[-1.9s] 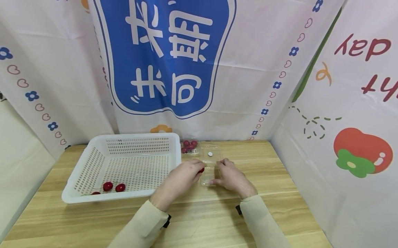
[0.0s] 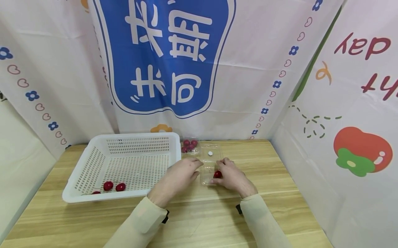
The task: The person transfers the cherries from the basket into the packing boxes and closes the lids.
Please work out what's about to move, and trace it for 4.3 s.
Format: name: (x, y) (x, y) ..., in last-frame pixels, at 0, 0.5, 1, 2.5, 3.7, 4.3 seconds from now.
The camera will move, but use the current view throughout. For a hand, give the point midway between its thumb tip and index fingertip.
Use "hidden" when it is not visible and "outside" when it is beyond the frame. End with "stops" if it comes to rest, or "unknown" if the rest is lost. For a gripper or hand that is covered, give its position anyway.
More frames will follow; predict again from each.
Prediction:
red cherry: (121, 187) (121, 187) hidden (121, 187) (128, 180) (139, 172)
left hand: (196, 168) (177, 163) (160, 163) (120, 178) (125, 183) (140, 174)

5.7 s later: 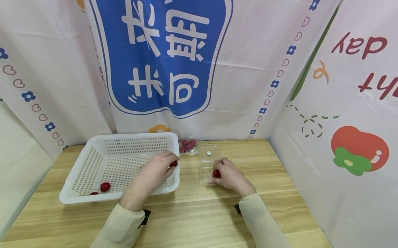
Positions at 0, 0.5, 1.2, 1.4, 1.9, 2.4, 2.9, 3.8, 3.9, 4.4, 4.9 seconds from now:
red cherry: (173, 163) (185, 166) (201, 174) (204, 176) stops
left hand: (172, 164) (184, 165) (198, 173) (201, 174) (204, 179) (205, 178) (197, 170) (165, 164) (162, 164) (145, 167) (132, 170)

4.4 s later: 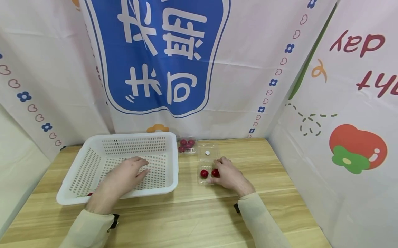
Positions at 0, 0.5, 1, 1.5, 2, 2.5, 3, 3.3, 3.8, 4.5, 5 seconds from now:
red cherry: hidden hidden hidden hidden (109, 181) (120, 177) (133, 173) (140, 173) (151, 172) (167, 164) (181, 164)
left hand: (143, 167) (130, 170) (117, 173) (108, 183) (105, 183) (117, 179) (130, 177) (138, 176) (150, 173) (167, 165) (181, 165)

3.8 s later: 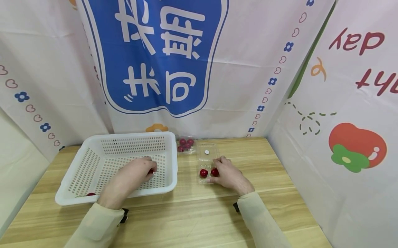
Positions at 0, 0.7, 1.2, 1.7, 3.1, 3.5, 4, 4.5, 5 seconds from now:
red cherry: (150, 172) (167, 164) (181, 163) (194, 167) hidden hidden (203, 171) stops
left hand: (149, 173) (166, 165) (180, 165) (192, 168) (203, 172) (203, 173) (197, 168) (185, 164) (165, 163)

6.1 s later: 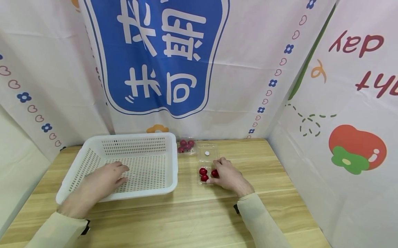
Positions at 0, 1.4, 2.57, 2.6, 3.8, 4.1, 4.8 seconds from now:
red cherry: hidden (95, 191) (109, 180) (110, 179) (137, 174) (146, 173) (165, 167)
left hand: (124, 175) (92, 189) (109, 184) (110, 184) (137, 177) (145, 175) (165, 168)

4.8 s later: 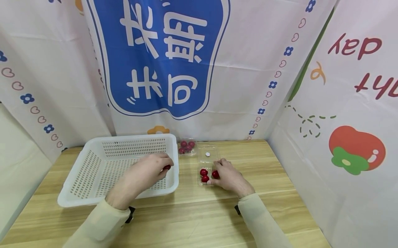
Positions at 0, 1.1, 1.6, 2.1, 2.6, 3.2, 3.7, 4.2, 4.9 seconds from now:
red cherry: (167, 167) (194, 165) (205, 166) (209, 167) (213, 170) stops
left hand: (166, 168) (192, 166) (202, 167) (204, 165) (207, 167) (203, 179) (197, 188) (203, 185) (201, 185)
right hand: (205, 172) (205, 171) (205, 171) (206, 173) (211, 176) (212, 176) (212, 176) (212, 176) (215, 156)

